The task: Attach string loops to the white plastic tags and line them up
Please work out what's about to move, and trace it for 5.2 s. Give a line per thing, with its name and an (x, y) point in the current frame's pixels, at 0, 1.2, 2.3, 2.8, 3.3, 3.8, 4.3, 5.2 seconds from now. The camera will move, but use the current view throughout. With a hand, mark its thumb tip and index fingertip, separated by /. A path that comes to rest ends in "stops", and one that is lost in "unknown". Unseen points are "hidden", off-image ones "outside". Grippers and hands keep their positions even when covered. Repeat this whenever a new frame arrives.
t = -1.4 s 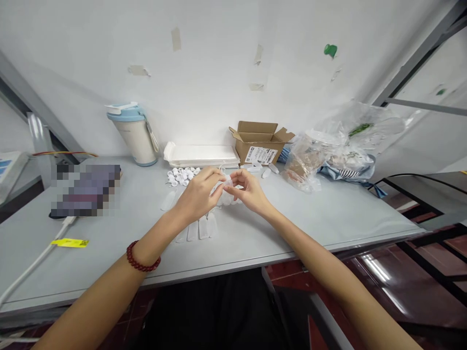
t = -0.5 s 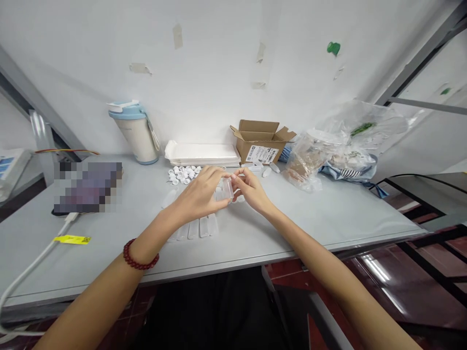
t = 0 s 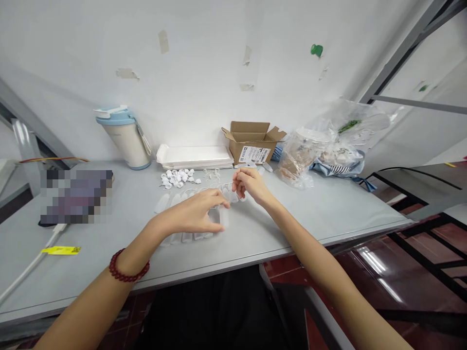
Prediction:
translucent white plastic tag: (223, 217) (216, 218) (214, 223) stops
translucent white plastic tag: hidden hidden (257, 171) (241, 171) (221, 180) (221, 181) (221, 183) (227, 199)
string loop with white cap: hidden hidden hidden (204, 172) (213, 175) (215, 174) (217, 177) hidden
left hand: (224, 226)/(230, 210) (216, 226)/(213, 219) unknown
right hand: (236, 179)/(235, 179) (228, 210)/(221, 217) (266, 176)/(254, 171) (243, 176)/(239, 170) (220, 187)/(218, 180) (219, 188)/(215, 177) (217, 188)/(219, 182) (222, 195)/(229, 194)

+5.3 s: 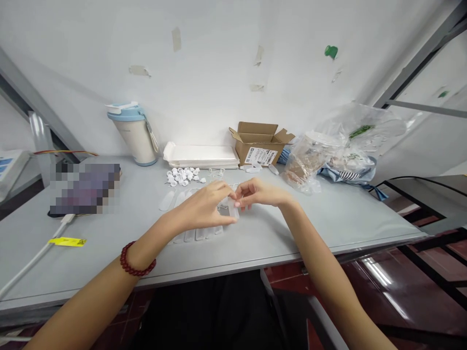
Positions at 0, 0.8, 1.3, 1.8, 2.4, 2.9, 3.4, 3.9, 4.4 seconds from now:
translucent white plastic tag: (233, 209) (227, 221) stops
translucent white plastic tag: hidden hidden hidden hidden (253, 172) (238, 174) stops
left hand: (236, 219)/(236, 204) (233, 235)/(229, 222) (209, 186)/(213, 189) (200, 188)/(208, 193) (200, 178)/(217, 173) (203, 179)/(221, 171) (201, 176)/(217, 169) (204, 177)/(222, 170) (208, 178)/(225, 172)
right hand: (234, 207)/(235, 204) (234, 228)/(234, 228) (233, 200)/(236, 204) (259, 175)/(251, 170) (258, 177)/(253, 172) (238, 179)/(236, 173) stops

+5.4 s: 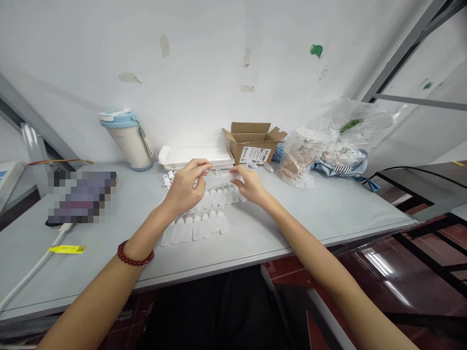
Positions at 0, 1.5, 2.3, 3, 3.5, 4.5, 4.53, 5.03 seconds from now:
translucent white plastic tag: (228, 175) (225, 174) (224, 178) (236, 217) (231, 221) stops
string loop with white cap: (212, 168) (220, 169) (221, 171) hidden hidden hidden hidden (228, 213)
left hand: (202, 176)/(218, 169) (216, 185)/(225, 171) (226, 190)/(229, 176) (237, 227)/(240, 213) (235, 232)/(233, 219) (234, 228)/(231, 219) (234, 229)/(231, 219) (205, 182)/(205, 186)
right hand: (233, 180)/(229, 175) (223, 181)/(226, 172) (221, 182)/(229, 173) (240, 218)/(244, 218) (237, 225)/(238, 225) (237, 225)/(238, 225) (237, 225)/(237, 225) (242, 176)/(241, 178)

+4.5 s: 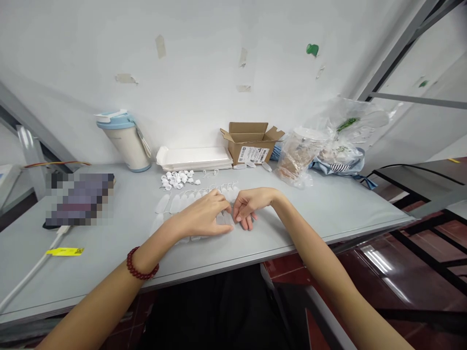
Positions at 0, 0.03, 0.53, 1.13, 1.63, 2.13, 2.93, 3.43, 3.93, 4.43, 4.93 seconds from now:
translucent white plastic tag: hidden hidden hidden hidden hidden (238, 169) (219, 175) (220, 176) (221, 176) stops
left hand: (232, 228)/(229, 219) (233, 229)/(229, 219) (203, 182)/(204, 186) (209, 175)/(216, 175) (206, 176)/(214, 173) (201, 172)/(208, 175) (207, 182)/(218, 178) (209, 183)/(217, 176) (213, 183)/(219, 171) (216, 189)/(225, 181) (218, 191)/(228, 182)
right hand: (236, 225)/(236, 225) (236, 225)/(236, 225) (240, 176)/(239, 178) (246, 175)/(242, 165) (243, 175)/(239, 165) (244, 172)/(238, 167) (224, 181)/(219, 175) (225, 181)/(220, 176) (224, 182)/(219, 177) (220, 183)/(221, 185) (223, 181)/(219, 173)

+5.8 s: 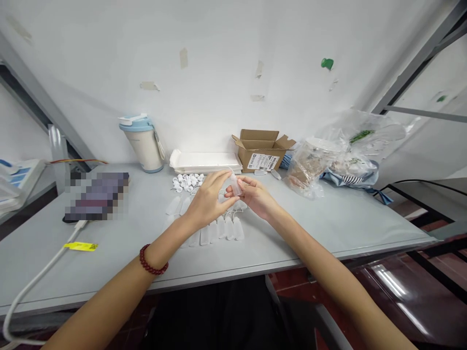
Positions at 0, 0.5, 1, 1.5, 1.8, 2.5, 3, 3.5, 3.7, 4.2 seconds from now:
translucent white plastic tag: (235, 185) (235, 191) (246, 209) (250, 229) (246, 227) stops
string loop with white cap: (232, 175) (234, 181) (245, 197) hidden hidden hidden hidden (243, 218) stops
left hand: (236, 196)/(236, 174) (239, 200)/(241, 176) (250, 220)/(253, 200) (255, 244)/(251, 230) (253, 239)/(248, 226) (253, 240)/(247, 226) (244, 210)/(242, 207) (189, 189)/(197, 192) (189, 190)/(197, 193) (193, 193)/(195, 199)
right hand: (237, 180)/(233, 181) (234, 185)/(229, 188) (248, 202)/(247, 212) (254, 228)/(259, 230) (252, 228)/(257, 230) (250, 229)/(253, 229) (256, 181)/(257, 185) (272, 179)/(267, 171) (273, 181)/(267, 173) (273, 179)/(270, 173)

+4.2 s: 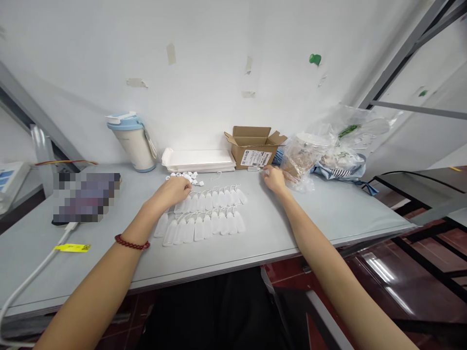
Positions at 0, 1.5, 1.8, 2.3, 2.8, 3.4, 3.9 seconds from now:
translucent white plastic tag: (265, 172) (225, 182) (226, 185) (229, 186) (229, 186) (237, 197) (249, 228)
string loop with white cap: hidden (217, 179) (220, 179) (225, 177) (225, 176) (235, 187) hidden
left hand: (187, 190)/(189, 197) (220, 181)/(219, 180) (219, 183)/(223, 180) (224, 190)/(231, 177) (229, 194)/(229, 180) (238, 205)/(240, 191) (254, 237)/(253, 223)
right hand: (266, 174)/(264, 169) (228, 182)/(238, 184) (224, 186)/(229, 181) (228, 179)/(227, 178) (228, 179)/(230, 178) (237, 193)/(238, 192) (250, 221)/(259, 225)

